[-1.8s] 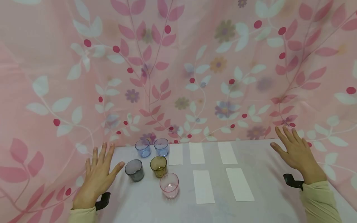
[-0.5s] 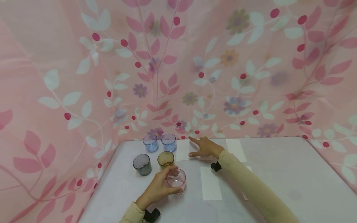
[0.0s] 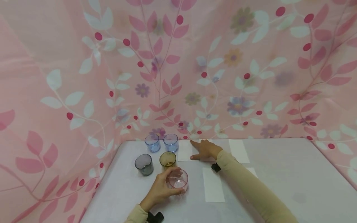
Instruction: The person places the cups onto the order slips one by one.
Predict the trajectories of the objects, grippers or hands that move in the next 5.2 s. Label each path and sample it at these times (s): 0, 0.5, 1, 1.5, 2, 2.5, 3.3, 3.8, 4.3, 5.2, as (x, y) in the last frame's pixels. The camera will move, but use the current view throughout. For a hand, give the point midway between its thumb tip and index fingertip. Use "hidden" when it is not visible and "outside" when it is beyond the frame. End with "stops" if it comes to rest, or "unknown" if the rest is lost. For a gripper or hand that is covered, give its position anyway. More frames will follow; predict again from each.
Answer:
pink glass cup: (178, 181) (179, 181) (177, 176) (167, 151) (169, 132) (179, 133) (185, 140) (186, 142) stops
left hand: (182, 180) (181, 181) (179, 176) (168, 149) (169, 130) (179, 132) (185, 139) (187, 141) (185, 141) (177, 138)

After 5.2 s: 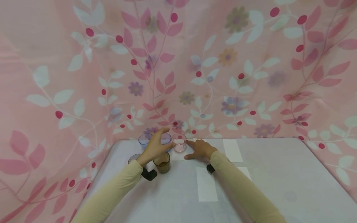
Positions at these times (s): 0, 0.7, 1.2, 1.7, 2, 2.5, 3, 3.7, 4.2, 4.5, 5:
amber glass cup: (162, 163) (162, 163) (162, 162) (162, 162) (163, 162) (163, 162) (163, 162) (164, 162) (173, 156) (182, 146) (192, 137)
left hand: (171, 137) (161, 157) (163, 160) (163, 161) (163, 161) (163, 161) (163, 161) (164, 162) (174, 155) (183, 145) (194, 135)
right hand: (183, 150) (184, 151) (184, 151) (188, 145) (200, 144) (205, 148) stops

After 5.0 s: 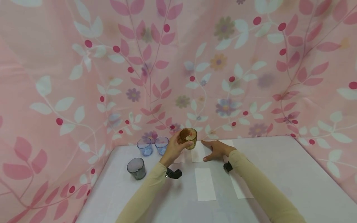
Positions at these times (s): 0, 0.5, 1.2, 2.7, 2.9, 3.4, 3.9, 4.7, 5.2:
amber glass cup: (188, 138) (197, 141) (197, 145) stops
left hand: (190, 136) (199, 139) (199, 143) (179, 140) (161, 144) (129, 156) (135, 161) (138, 165) (137, 165)
right hand: (202, 151) (201, 152) (202, 152) (203, 151) (202, 151) (203, 151) (203, 151) (203, 152) (208, 147)

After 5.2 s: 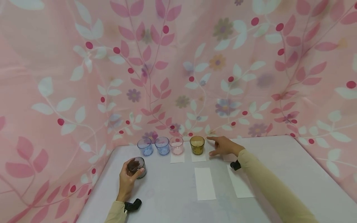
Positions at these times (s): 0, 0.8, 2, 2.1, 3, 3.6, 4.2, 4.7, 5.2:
gray glass cup: (137, 167) (138, 167) (138, 163) (139, 162) (167, 136) (191, 127) (214, 133) (223, 139) (224, 143)
left hand: (137, 165) (136, 166) (134, 160) (135, 158) (166, 133) (191, 124) (215, 130) (224, 136) (227, 141)
right hand: (208, 147) (234, 149) stops

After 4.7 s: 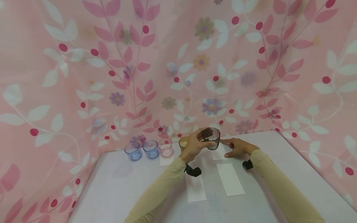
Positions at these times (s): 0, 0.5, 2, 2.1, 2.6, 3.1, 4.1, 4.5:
gray glass cup: (211, 138) (212, 142) (219, 144) stops
left hand: (211, 135) (215, 140) (219, 141) (220, 141) (219, 141) (214, 133) (157, 135) (135, 138)

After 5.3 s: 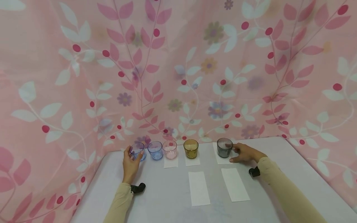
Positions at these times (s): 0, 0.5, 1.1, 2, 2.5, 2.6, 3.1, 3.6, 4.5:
blue glass cup: (138, 152) (139, 152) (137, 152) (135, 150) (156, 156) (161, 158) (180, 169) (194, 180) (197, 181)
left hand: (134, 150) (135, 149) (133, 150) (130, 149) (153, 154) (158, 156) (178, 168) (193, 179) (195, 180)
right hand: (230, 155) (230, 155) (231, 152) (238, 164) (221, 180) (217, 181) (205, 184) (203, 186) (203, 187)

